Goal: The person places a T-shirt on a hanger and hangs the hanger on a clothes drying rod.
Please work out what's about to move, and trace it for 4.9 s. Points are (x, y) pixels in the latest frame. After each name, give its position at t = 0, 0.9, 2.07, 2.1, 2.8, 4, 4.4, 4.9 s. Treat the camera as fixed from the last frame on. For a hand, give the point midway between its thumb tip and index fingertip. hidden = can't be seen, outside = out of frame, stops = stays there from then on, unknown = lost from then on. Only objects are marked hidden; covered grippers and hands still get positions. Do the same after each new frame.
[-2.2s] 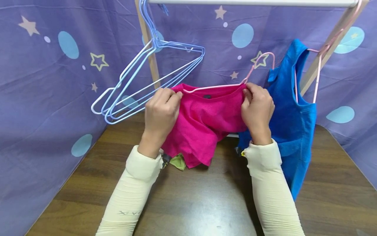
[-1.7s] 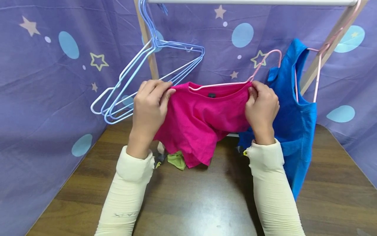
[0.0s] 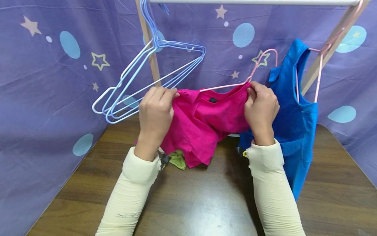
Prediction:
magenta T-shirt: (201, 126) (201, 128) (201, 130) (201, 130) (200, 131) (195, 128) (195, 126) (193, 125)
pink wire hanger: (246, 84) (243, 85) (228, 89) (228, 89) (218, 92) (204, 86) (199, 83) (194, 81)
left hand: (171, 90) (178, 93) (182, 98) (181, 98) (185, 97) (172, 94) (169, 92) (165, 91)
right hand: (245, 84) (243, 85) (229, 88) (229, 89) (220, 91) (227, 91) (237, 94) (239, 91)

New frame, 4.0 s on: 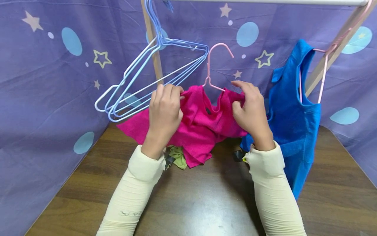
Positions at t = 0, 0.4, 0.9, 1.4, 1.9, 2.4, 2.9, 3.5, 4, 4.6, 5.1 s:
pink wire hanger: (207, 85) (203, 82) (198, 80) (194, 79) (194, 79) (192, 78) (201, 80) (195, 79) (203, 82) (215, 89) (224, 88)
left hand: (175, 93) (172, 91) (168, 90) (166, 92) (166, 92) (165, 92) (172, 92) (167, 92) (173, 94) (182, 98) (179, 101)
right hand: (231, 91) (240, 94) (242, 91) (243, 93) (239, 97) (246, 94) (237, 88) (241, 90) (242, 86) (219, 91) (226, 89)

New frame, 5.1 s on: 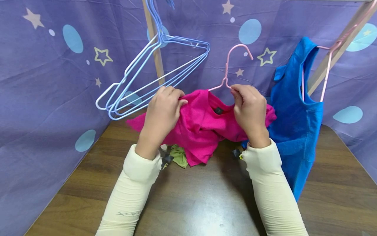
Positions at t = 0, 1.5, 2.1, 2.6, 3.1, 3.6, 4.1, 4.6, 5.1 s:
pink wire hanger: (226, 87) (242, 82) (249, 80) (230, 85) (233, 84) (229, 85) (215, 90) (206, 86) (199, 84)
left hand: (181, 99) (157, 101) (149, 104) (175, 101) (169, 104) (178, 104) (183, 100) (173, 97) (167, 97)
right hand: (228, 87) (242, 83) (248, 82) (233, 85) (235, 85) (231, 85) (220, 90) (226, 88) (230, 92)

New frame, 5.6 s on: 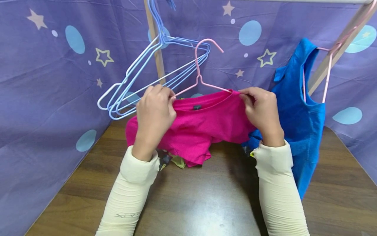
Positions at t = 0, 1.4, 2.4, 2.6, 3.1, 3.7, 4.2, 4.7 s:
magenta T-shirt: (196, 128) (199, 133) (199, 133) (198, 133) (198, 134) (198, 132) (198, 123) (207, 108)
pink wire hanger: (199, 85) (215, 91) (215, 92) (215, 92) (215, 93) (212, 89) (214, 65) (217, 43)
left hand: (168, 96) (181, 101) (183, 101) (183, 102) (182, 101) (139, 77) (128, 81) (127, 82)
right hand: (236, 92) (210, 95) (206, 93) (209, 92) (214, 91) (211, 84) (211, 60) (214, 39)

